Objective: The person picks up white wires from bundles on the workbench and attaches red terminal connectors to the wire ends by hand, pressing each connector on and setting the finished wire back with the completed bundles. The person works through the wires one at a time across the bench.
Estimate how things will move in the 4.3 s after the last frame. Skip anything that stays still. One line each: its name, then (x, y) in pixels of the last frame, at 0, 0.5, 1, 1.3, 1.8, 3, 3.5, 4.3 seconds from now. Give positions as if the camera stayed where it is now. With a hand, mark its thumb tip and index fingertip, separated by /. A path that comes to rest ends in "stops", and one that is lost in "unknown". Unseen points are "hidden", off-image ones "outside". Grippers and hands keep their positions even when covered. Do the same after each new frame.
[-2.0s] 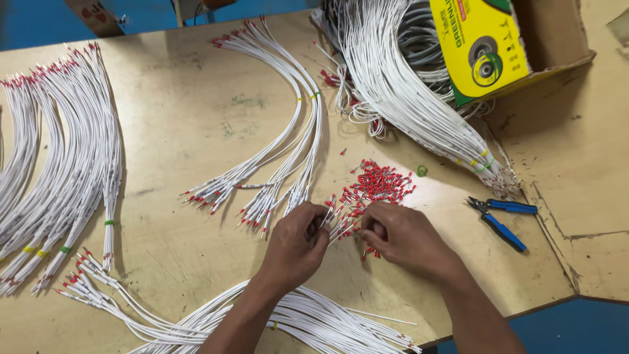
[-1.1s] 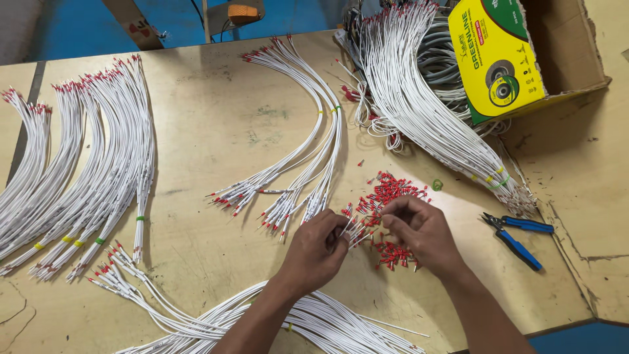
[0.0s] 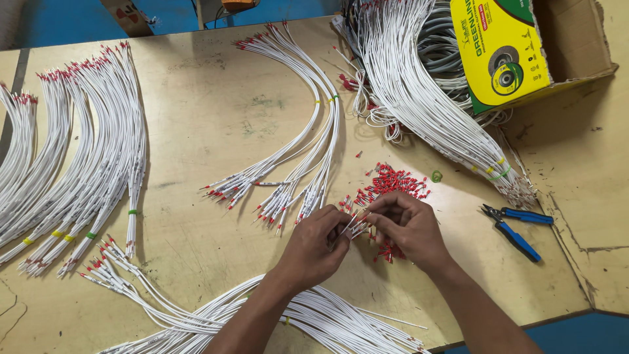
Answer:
white wire bundle with yellow band: (351, 229) (349, 229) (348, 227) (363, 224) (354, 222) (350, 229) (352, 231) (353, 240)
red terminal connector: hidden hidden hidden (392, 219) (365, 209) (357, 224) (359, 224) hidden
left hand: (348, 236)/(349, 227) (345, 227)/(345, 222) (345, 226)/(345, 220) (357, 224)/(356, 220) (349, 229)/(351, 226) (351, 234)/(352, 229) (351, 237)/(352, 233) (360, 245)/(346, 238)
right hand: (371, 219)/(371, 213) (386, 229)/(385, 219) (380, 234)/(382, 230) (393, 224)/(397, 221) (375, 207)/(373, 203) (363, 220)/(366, 215) (367, 222)/(365, 219) (388, 216)/(384, 211)

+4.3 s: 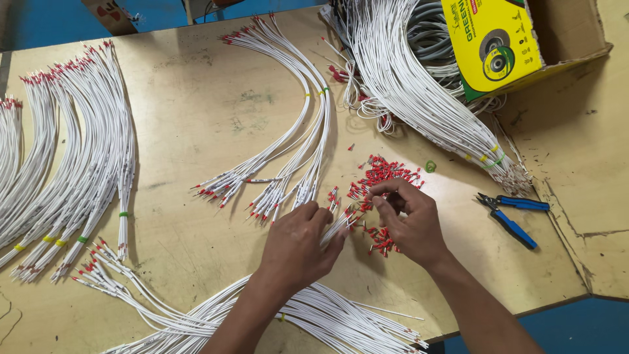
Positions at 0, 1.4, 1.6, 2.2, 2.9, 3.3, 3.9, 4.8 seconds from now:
white wire bundle with yellow band: (335, 229) (397, 308) (387, 284) (330, 42) (404, 88) (383, 89) (382, 99) (340, 136)
left hand: (343, 234)/(327, 227) (426, 271)/(408, 275) (398, 247)/(396, 251) outside (366, 93)/(372, 88) (336, 111)/(344, 106) (339, 114)/(346, 111) (281, 159)/(291, 149)
right hand: (376, 200)/(371, 194) (499, 232)/(499, 218) (492, 217)/(494, 205) (476, 217)/(478, 207) (472, 217)/(474, 207) (467, 217)/(468, 210) (459, 222)/(460, 213) (448, 231)/(447, 223)

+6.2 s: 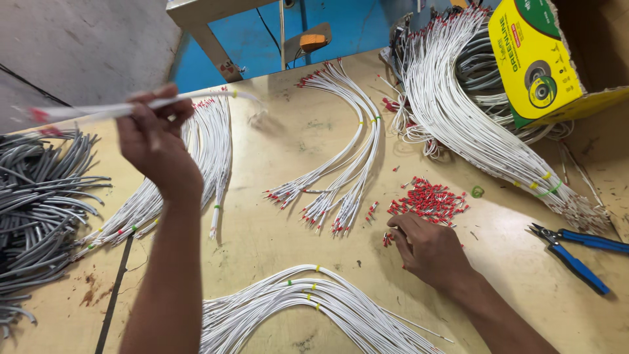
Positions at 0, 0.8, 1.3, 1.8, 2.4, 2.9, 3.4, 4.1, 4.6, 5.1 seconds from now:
white wire bundle with yellow band: (234, 94) (276, 122) (318, 109) (330, 93) (337, 93) (338, 112) stops
white wire bundle with yellow band: (317, 268) (317, 268) (317, 268) (317, 268) (317, 268) (317, 268) (317, 268) (317, 268) (317, 268) (338, 233)
left hand: (136, 106)/(151, 97) (212, 37)/(228, 48) (296, 48)/(302, 53) (306, 44)/(310, 48) (313, 48)/(317, 53) (344, 97)/(339, 100) (357, 115)/(353, 114) (324, 190)/(315, 193) (227, 278)/(225, 269) (208, 251)/(202, 243)
right hand: (395, 236)/(394, 227) (372, 211)/(371, 204) (372, 169)/(370, 159) (370, 151)/(369, 140) (375, 154)/(376, 147) (386, 173)/(388, 167) (392, 198)/(396, 193) (386, 217)/(386, 212) (298, 273)/(301, 263) (337, 262)/(342, 264)

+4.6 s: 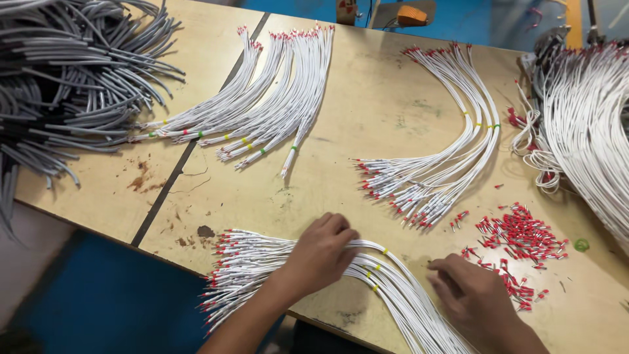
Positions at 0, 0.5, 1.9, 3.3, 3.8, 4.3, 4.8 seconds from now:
white wire bundle with yellow band: (384, 252) (405, 231) (440, 243) (429, 246) (435, 261) (437, 267) (433, 280)
left hand: (354, 252)/(355, 242) (386, 227)/(376, 214) (493, 236)/(491, 250) (471, 233)/(461, 238) (473, 239)/(464, 246) (475, 245)/(461, 248) (467, 251)/(457, 251)
right hand: (429, 277)/(434, 268) (450, 276)/(451, 279) (534, 221)/(503, 220) (482, 219)/(475, 230) (480, 234)/(478, 236) (481, 235)/(486, 239) outside/(602, 225)

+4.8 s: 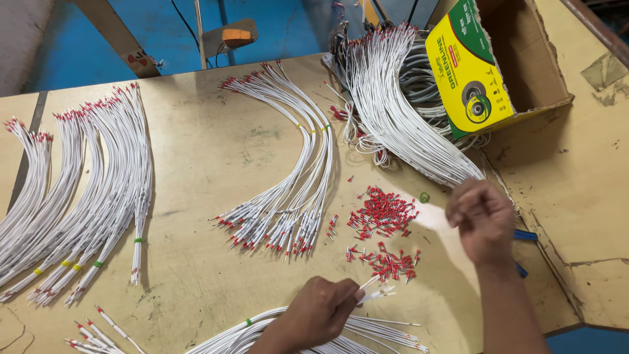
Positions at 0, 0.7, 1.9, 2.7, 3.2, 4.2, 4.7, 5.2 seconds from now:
white wire bundle with yellow band: (364, 294) (364, 282) (362, 286) (360, 290) (361, 280) (360, 316) (336, 281) (341, 287)
left hand: (360, 298)/(352, 302) (362, 284)/(350, 292) (359, 292)/(353, 301) (355, 294)/(348, 301) (359, 286)/(351, 294) (359, 314)/(352, 324) (335, 288)/(336, 298) (338, 294)/(337, 308)
right hand: (464, 203)/(448, 217) (368, 274)/(376, 270) (383, 246)/(376, 256) (418, 219)/(419, 228) (373, 262)/(372, 265) (458, 221)/(456, 237) (385, 319)/(391, 312) (397, 325)/(397, 314)

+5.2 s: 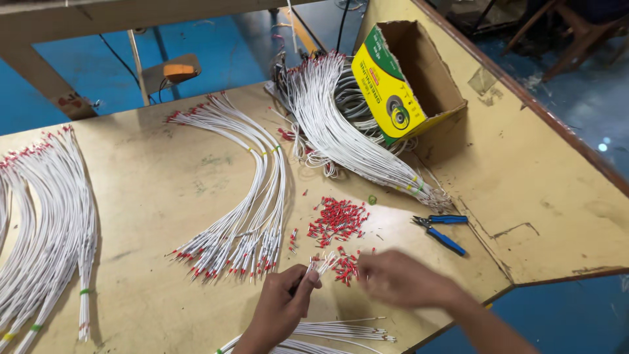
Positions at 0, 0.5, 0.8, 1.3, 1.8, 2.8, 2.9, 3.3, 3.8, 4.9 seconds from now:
white wire bundle with yellow band: (317, 267) (317, 278) (309, 276) (319, 276) (320, 269) (325, 269) (327, 269) (338, 282) (338, 291) (308, 281)
left hand: (316, 274)/(317, 288) (315, 282)/(314, 301) (317, 279)/(307, 295) (329, 278)/(317, 290) (328, 271)/(315, 287) (331, 272)/(327, 283) (332, 273)/(327, 283) (340, 287)/(333, 298) (339, 300)/(332, 312) (316, 286)/(322, 292)
right hand: (369, 290)/(367, 281) (417, 75)/(416, 66) (388, 175)/(383, 178) (341, 261)/(340, 265) (342, 254)/(340, 260) (345, 254)/(344, 268) (342, 258)/(346, 274) (353, 261)/(358, 279) (355, 268)/(354, 283) (455, 45)/(454, 62)

